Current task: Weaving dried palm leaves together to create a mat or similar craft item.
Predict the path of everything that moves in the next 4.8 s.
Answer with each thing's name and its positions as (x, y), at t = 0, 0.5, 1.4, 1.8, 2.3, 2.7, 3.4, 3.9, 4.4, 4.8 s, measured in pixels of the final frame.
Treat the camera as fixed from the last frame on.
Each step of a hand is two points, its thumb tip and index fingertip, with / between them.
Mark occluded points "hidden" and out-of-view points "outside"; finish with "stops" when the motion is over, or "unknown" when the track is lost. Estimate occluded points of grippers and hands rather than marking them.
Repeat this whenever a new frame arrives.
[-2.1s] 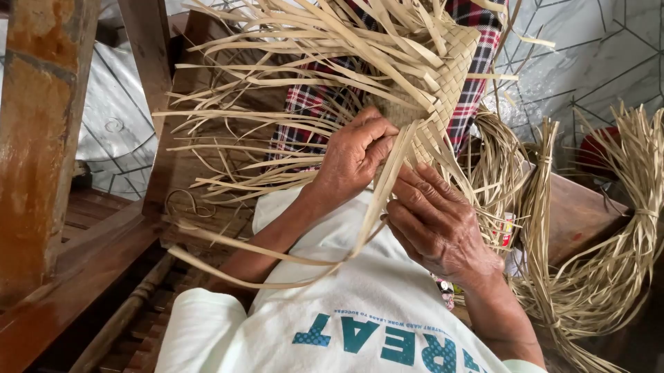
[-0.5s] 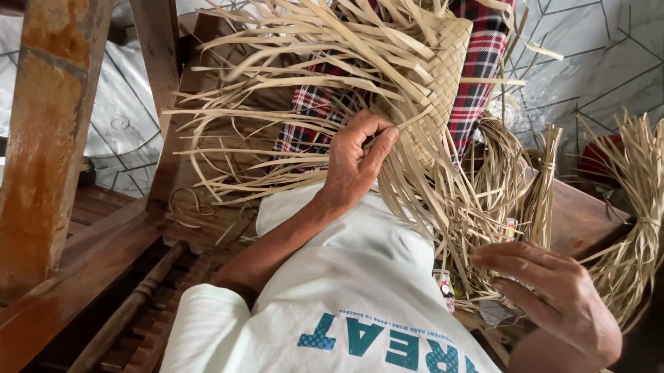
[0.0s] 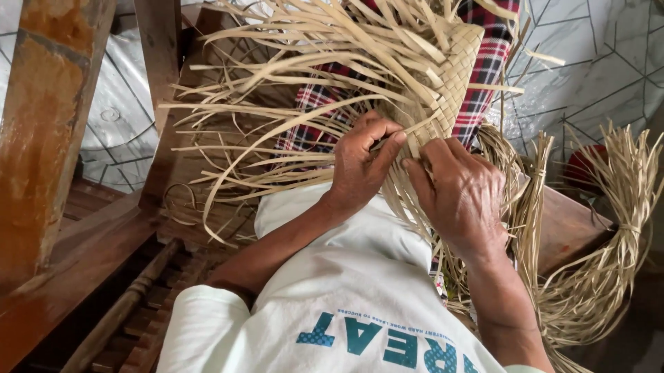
partly woven palm leaf piece: (432, 99) (427, 100) (422, 74) (418, 96) (417, 71) (419, 73) (423, 96) (423, 95) (423, 94) (419, 63)
left hand: (403, 133)/(407, 141) (398, 132)/(403, 147) (398, 127)/(398, 133) (394, 128)/(394, 135) (392, 134)/(395, 126) (404, 135)/(401, 126) (398, 131)/(406, 128) stops
right hand: (411, 157)/(424, 163) (425, 154)/(413, 165) (403, 101)/(395, 115) (424, 204)/(406, 211) (398, 113)/(393, 116) (390, 117)/(391, 119) (408, 190)/(400, 188) (415, 147)/(421, 149) (414, 129)/(397, 127) (398, 101)/(380, 102)

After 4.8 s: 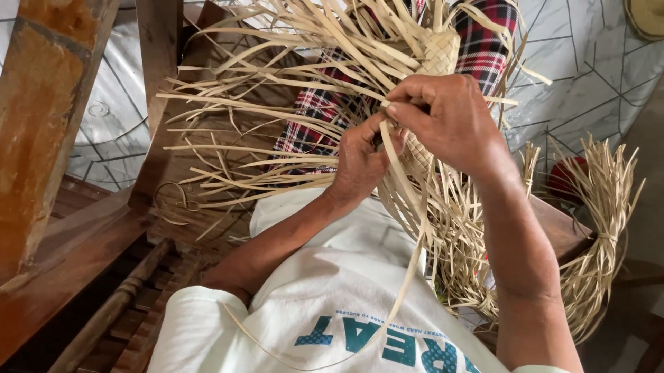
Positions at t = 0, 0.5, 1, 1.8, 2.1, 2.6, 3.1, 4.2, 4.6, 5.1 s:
partly woven palm leaf piece: (423, 70) (417, 84) (410, 79) (417, 104) (426, 101) (427, 97) (425, 96) (424, 97) (419, 87) (422, 94)
left hand: (406, 135)/(404, 137) (406, 141)/(406, 133) (403, 141)/(405, 126) (411, 144)/(412, 138) (405, 139)/(414, 139) (403, 133)/(408, 130) (405, 125)/(409, 137) (411, 131)/(406, 124) (409, 140)/(406, 121) (402, 125)/(401, 125)
right hand: (402, 107)/(385, 107) (414, 109)/(424, 119) (408, 109)/(407, 105) (410, 107)/(410, 95) (444, 162)/(445, 163) (527, 162)/(518, 157) (438, 152)/(431, 156) (443, 146)/(441, 115) (412, 114)/(412, 94) (448, 172)/(446, 147)

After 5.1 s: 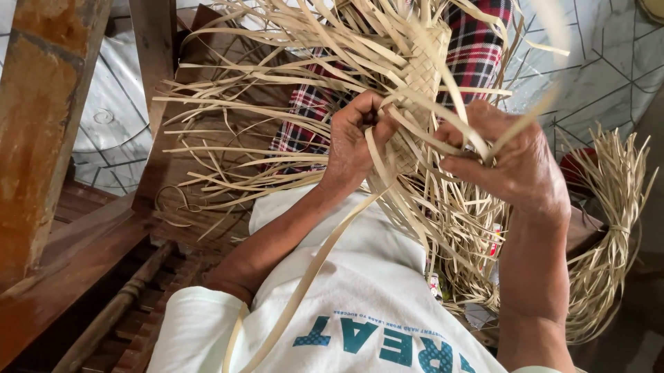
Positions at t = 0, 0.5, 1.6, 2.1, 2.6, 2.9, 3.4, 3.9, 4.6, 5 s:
partly woven palm leaf piece: (417, 89) (417, 88) (418, 86) (411, 99) (407, 99) (410, 97) (408, 91) (416, 94) (414, 86) (416, 95)
left hand: (398, 121)/(397, 121) (409, 113)/(402, 115) (414, 105)/(404, 114) (317, 0)/(319, 16) (382, 137)/(369, 125) (401, 126)/(403, 122) (388, 121)/(391, 122) (394, 131)/(391, 111) (401, 133)/(400, 115) (399, 130)/(394, 119)
right hand: (445, 168)/(442, 142) (487, 185)/(511, 156) (385, 161)/(424, 88) (389, 189)/(434, 99) (385, 189)/(429, 100) (383, 189)/(434, 104) (467, 259)/(481, 212) (437, 128)/(426, 123) (404, 134)/(410, 129) (299, 275)/(299, 289)

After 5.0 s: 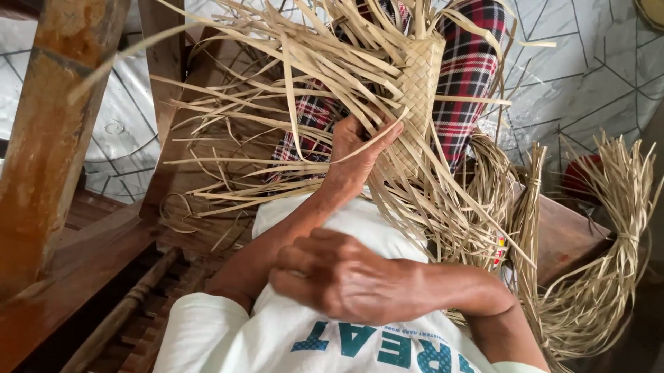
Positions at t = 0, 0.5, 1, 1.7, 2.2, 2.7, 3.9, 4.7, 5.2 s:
partly woven palm leaf piece: (411, 102) (402, 98) (405, 95) (419, 96) (409, 94) (406, 93) (398, 101) (403, 97) (409, 81)
left hand: (395, 135)/(390, 124) (368, 161)/(358, 179) (335, 124)/(327, 136) (211, 208)/(218, 165) (359, 119)/(358, 118) (382, 117)/(380, 130) (374, 142)/(373, 149) (376, 143)/(375, 150) (382, 145)/(381, 148)
right hand: (296, 272)/(295, 285) (373, 174)/(419, 86) (363, 150)/(424, 79) (374, 148)/(440, 78) (364, 150)/(431, 79) (363, 152)/(429, 83) (395, 74)/(419, 34) (425, 68)/(436, 51) (367, 130)/(375, 122)

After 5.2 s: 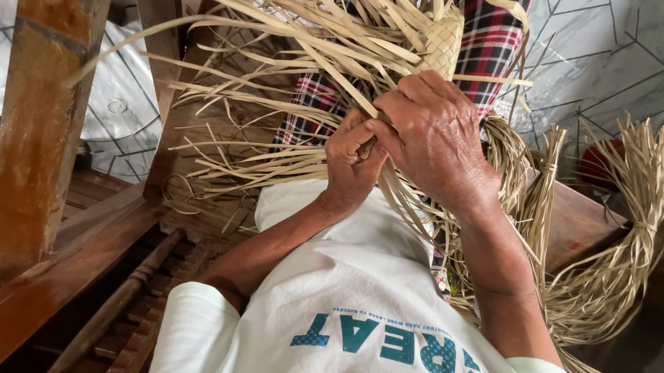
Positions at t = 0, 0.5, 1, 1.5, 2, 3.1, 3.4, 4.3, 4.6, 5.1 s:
partly woven palm leaf piece: (423, 68) (424, 91) (430, 90) (428, 89) (423, 87) (419, 90) (423, 89) (406, 69) (413, 61) (419, 90)
left hand: (393, 138)/(391, 142) (383, 136)/(394, 125) (394, 141)/(401, 137) (398, 134)/(399, 143) (390, 121)/(397, 138) (389, 125)/(396, 140) (390, 125)/(398, 142) (391, 129)/(391, 136) (393, 132)/(396, 128) (391, 133)/(401, 126)
right hand: (376, 123)/(386, 114) (372, 195)/(385, 193) (402, 202)/(402, 190) (397, 194)/(399, 185) (467, 235)/(447, 227) (426, 158)/(422, 162) (421, 138)/(400, 141) (400, 100)/(402, 97) (365, 116)/(379, 119) (414, 191)/(408, 169)

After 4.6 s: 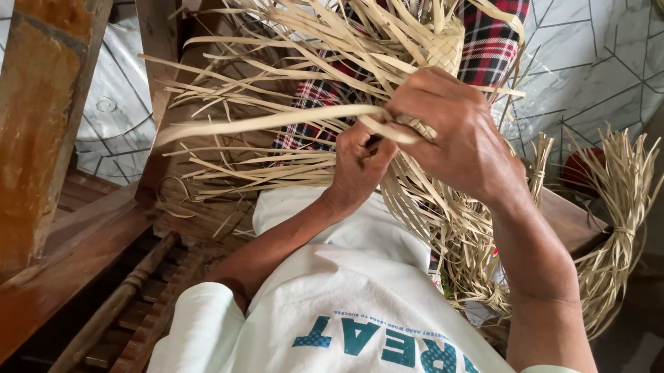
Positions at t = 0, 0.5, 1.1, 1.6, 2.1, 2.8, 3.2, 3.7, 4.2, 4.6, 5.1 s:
partly woven palm leaf piece: (421, 68) (426, 97) (430, 95) (431, 86) (424, 89) (427, 97) (427, 97) (426, 100) (424, 91) (423, 81) (422, 79)
left hand: (398, 137)/(402, 133) (398, 138)/(407, 131) (398, 132)/(403, 132) (401, 134)/(407, 132) (404, 134)/(403, 125) (402, 128)/(409, 127) (413, 128)/(410, 116) (410, 124)/(417, 127) (413, 132)/(419, 121) (407, 137)/(399, 119) (411, 132)/(406, 105)
right hand: (375, 120)/(387, 124) (419, 195)/(414, 173) (426, 152)/(445, 159) (406, 119)/(413, 136) (426, 100)/(437, 111) (427, 159)/(440, 152) (473, 157)/(498, 162) (431, 150)/(436, 141) (403, 132)/(412, 118) (411, 138)/(432, 146) (425, 115)/(410, 100)

